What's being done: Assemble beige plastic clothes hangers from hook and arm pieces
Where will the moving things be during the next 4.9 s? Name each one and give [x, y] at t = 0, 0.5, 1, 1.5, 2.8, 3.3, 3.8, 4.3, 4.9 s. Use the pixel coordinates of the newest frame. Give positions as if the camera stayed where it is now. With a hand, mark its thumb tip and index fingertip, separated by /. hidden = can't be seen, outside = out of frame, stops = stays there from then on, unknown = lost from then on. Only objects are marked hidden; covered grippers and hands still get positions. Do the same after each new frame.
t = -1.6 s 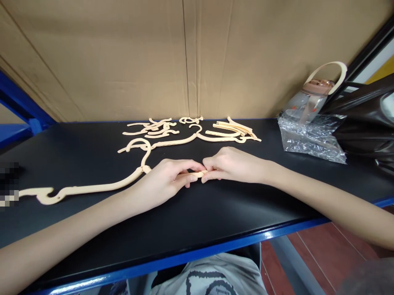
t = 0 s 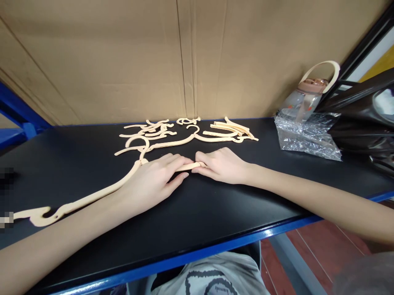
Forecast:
beige plastic clothes hanger: [140, 162] [157, 114] [183, 102] [184, 123] [186, 129] stops
left hand: [186, 172]/[193, 166] [161, 139]/[152, 111] [144, 126]/[141, 132] unknown
right hand: [193, 169]/[201, 166] [207, 137]/[215, 139] [220, 120]/[235, 133] [216, 131]/[231, 141] [217, 134]/[222, 137] [220, 136]/[223, 138] [221, 143]/[228, 143] stops

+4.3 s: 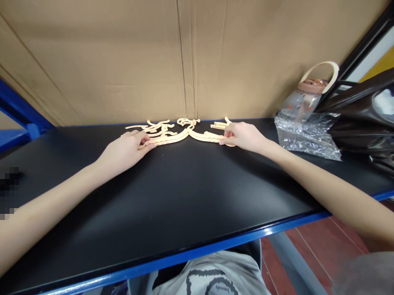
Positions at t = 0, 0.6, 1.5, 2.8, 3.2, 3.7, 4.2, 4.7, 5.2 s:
left hand: [154, 144]/[147, 146] [154, 144]/[147, 147] [153, 144]/[146, 148] [153, 144]/[145, 148] [153, 145]/[148, 147] [148, 136]/[147, 141] [151, 139]/[148, 137] stops
right hand: [221, 142]/[228, 142] [221, 142]/[227, 141] [224, 136]/[227, 137] [219, 139]/[223, 140] [218, 135]/[225, 139] [224, 130]/[224, 134] [227, 131]/[226, 135] [227, 127]/[229, 135] [231, 127]/[230, 128]

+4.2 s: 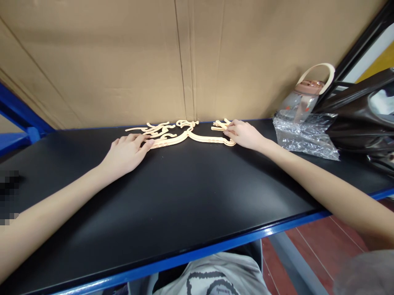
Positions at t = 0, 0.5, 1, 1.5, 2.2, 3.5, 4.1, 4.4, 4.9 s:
curved beige hanger arm piece: [231, 125] [229, 124] [232, 123] [229, 124] [204, 162] stops
curved beige hanger arm piece: hidden hidden [225, 129] [225, 129] [225, 129] [225, 128] [226, 130] [225, 130] [206, 144]
right hand: [226, 132]/[226, 136] [226, 128]/[228, 136] [230, 128]/[229, 129] [224, 125]/[227, 122] [199, 166]/[204, 164] [227, 130]/[228, 131] [228, 132]/[227, 131] [230, 129]/[226, 130] [211, 141]/[206, 142]

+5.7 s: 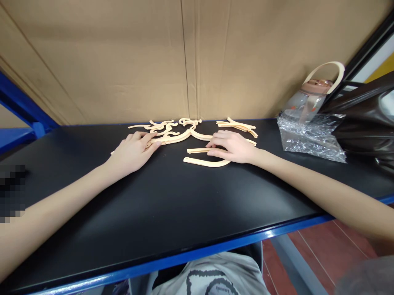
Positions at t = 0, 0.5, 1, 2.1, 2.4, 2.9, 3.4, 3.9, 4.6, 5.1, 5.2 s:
right hand: [207, 153]/[209, 151] [207, 172]/[207, 156] [205, 162]/[207, 155] [206, 156]/[207, 154] stops

